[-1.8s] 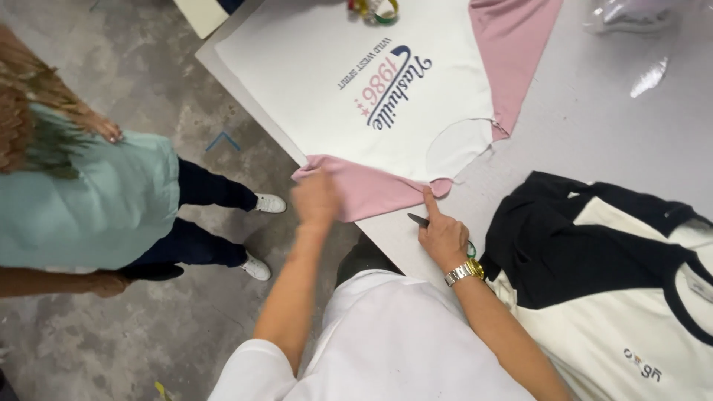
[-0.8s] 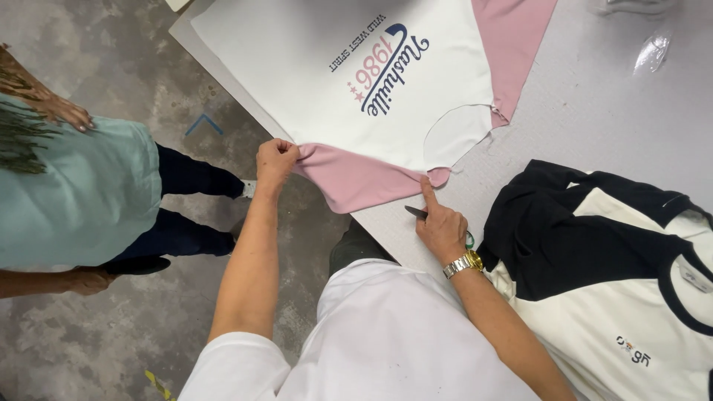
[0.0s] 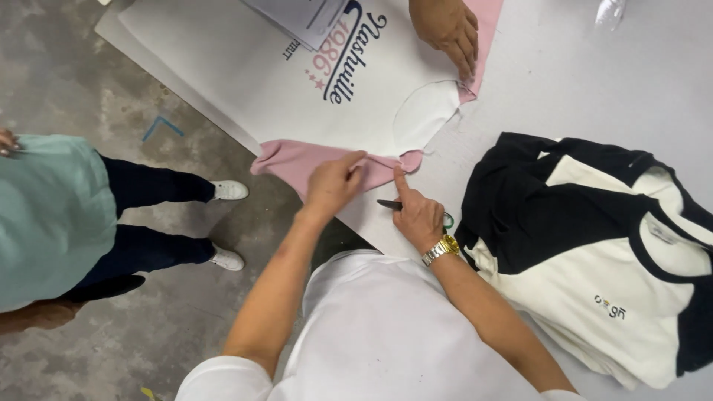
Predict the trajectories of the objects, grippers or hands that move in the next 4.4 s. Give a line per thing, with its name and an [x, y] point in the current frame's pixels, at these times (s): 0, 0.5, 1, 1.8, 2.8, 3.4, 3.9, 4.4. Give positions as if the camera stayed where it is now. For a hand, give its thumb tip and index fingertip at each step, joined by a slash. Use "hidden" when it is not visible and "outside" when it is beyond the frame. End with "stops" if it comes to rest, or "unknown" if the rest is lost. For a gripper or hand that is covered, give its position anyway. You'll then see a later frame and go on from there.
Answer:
left hand: [353, 167]/[360, 154] [350, 172]/[353, 155] [250, 145]/[245, 144] [259, 149]/[245, 141] [265, 144]/[250, 148] [265, 146]/[250, 149] [343, 167]/[340, 158] [260, 139]/[245, 143]

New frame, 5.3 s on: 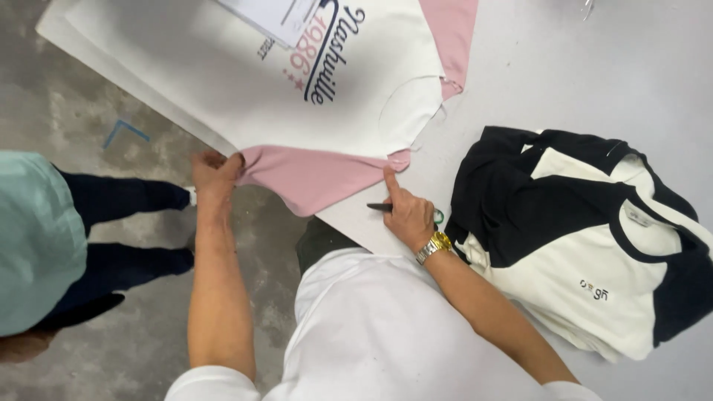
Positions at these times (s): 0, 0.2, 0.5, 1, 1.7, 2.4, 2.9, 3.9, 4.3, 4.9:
green-handled scissors: [404, 211] [406, 213] [428, 195] [448, 127] [423, 167] [411, 179] [415, 170] stops
left hand: [238, 157]/[218, 155] [254, 156]/[239, 142] [376, 175]/[380, 160] [382, 192]/[385, 164] [384, 188]/[384, 169] [378, 160]/[386, 156] [381, 159]/[385, 152] [385, 146]/[388, 154] [383, 147]/[388, 145] [382, 149]/[385, 151]
right hand: [393, 199]/[383, 169] [394, 200]/[385, 168] [408, 186]/[407, 164] [440, 100]/[439, 86] [394, 162]/[390, 156] [393, 165]/[394, 159] [386, 159]/[389, 153] [391, 157]/[392, 156] [392, 160]/[394, 158] [386, 157]/[390, 154]

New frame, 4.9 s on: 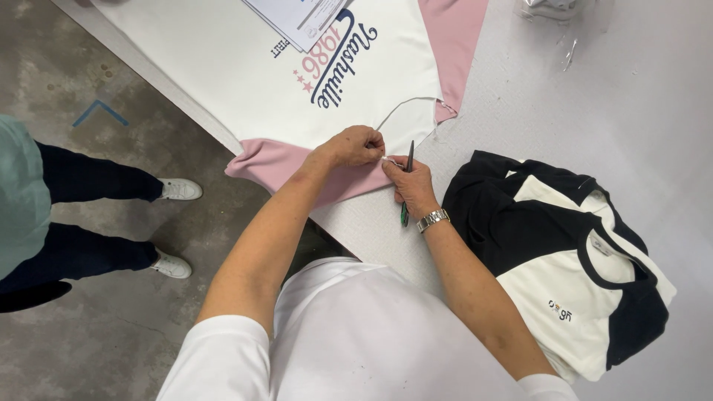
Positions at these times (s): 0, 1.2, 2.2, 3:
green-handled scissors: [407, 179] [405, 177] [406, 193] [404, 164]
left hand: [379, 156]/[382, 158] [382, 157]/[386, 155] [371, 195]/[373, 188] [370, 206]/[373, 188]
right hand: [383, 164]/[385, 161] [381, 162]/[382, 164] [391, 193]/[390, 188] [388, 147]/[384, 136]

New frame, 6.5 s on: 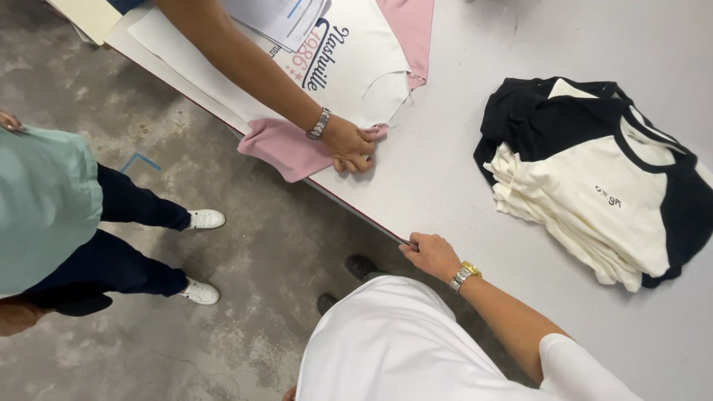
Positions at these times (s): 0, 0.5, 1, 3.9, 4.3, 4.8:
green-handled scissors: [421, 248] [434, 232] [430, 224] stops
right hand: [405, 249]/[414, 253] [404, 237]/[419, 247] [406, 233]/[422, 243] stops

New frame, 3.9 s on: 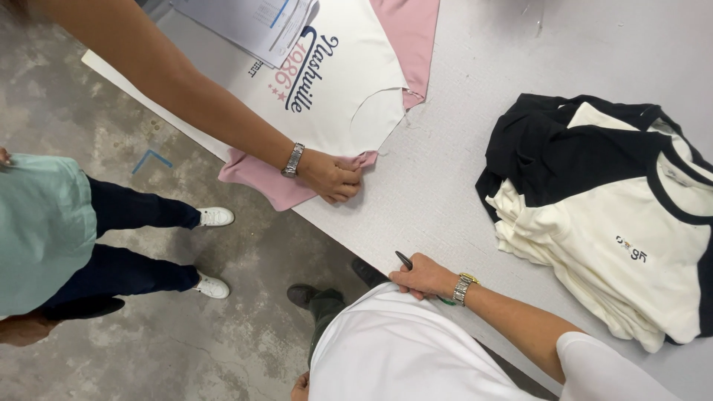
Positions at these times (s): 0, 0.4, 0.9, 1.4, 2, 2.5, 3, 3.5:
green-handled scissors: [417, 274] [416, 272] [417, 271] [417, 271] [381, 201] [383, 206] [367, 194] [445, 243]
left hand: [309, 377]/[317, 372] [309, 375]/[314, 371] [310, 374]/[314, 372] [310, 379]/[316, 372] [311, 370]/[316, 368] [313, 376]/[321, 371] [312, 376]/[321, 372] [296, 351]/[302, 351]
right hand: [389, 277]/[406, 293] [389, 275]/[406, 292] [390, 276]/[406, 293] [388, 276]/[405, 292] [370, 203]/[355, 163] [372, 207]/[360, 171] [353, 195]/[351, 158] [432, 242]/[422, 209]

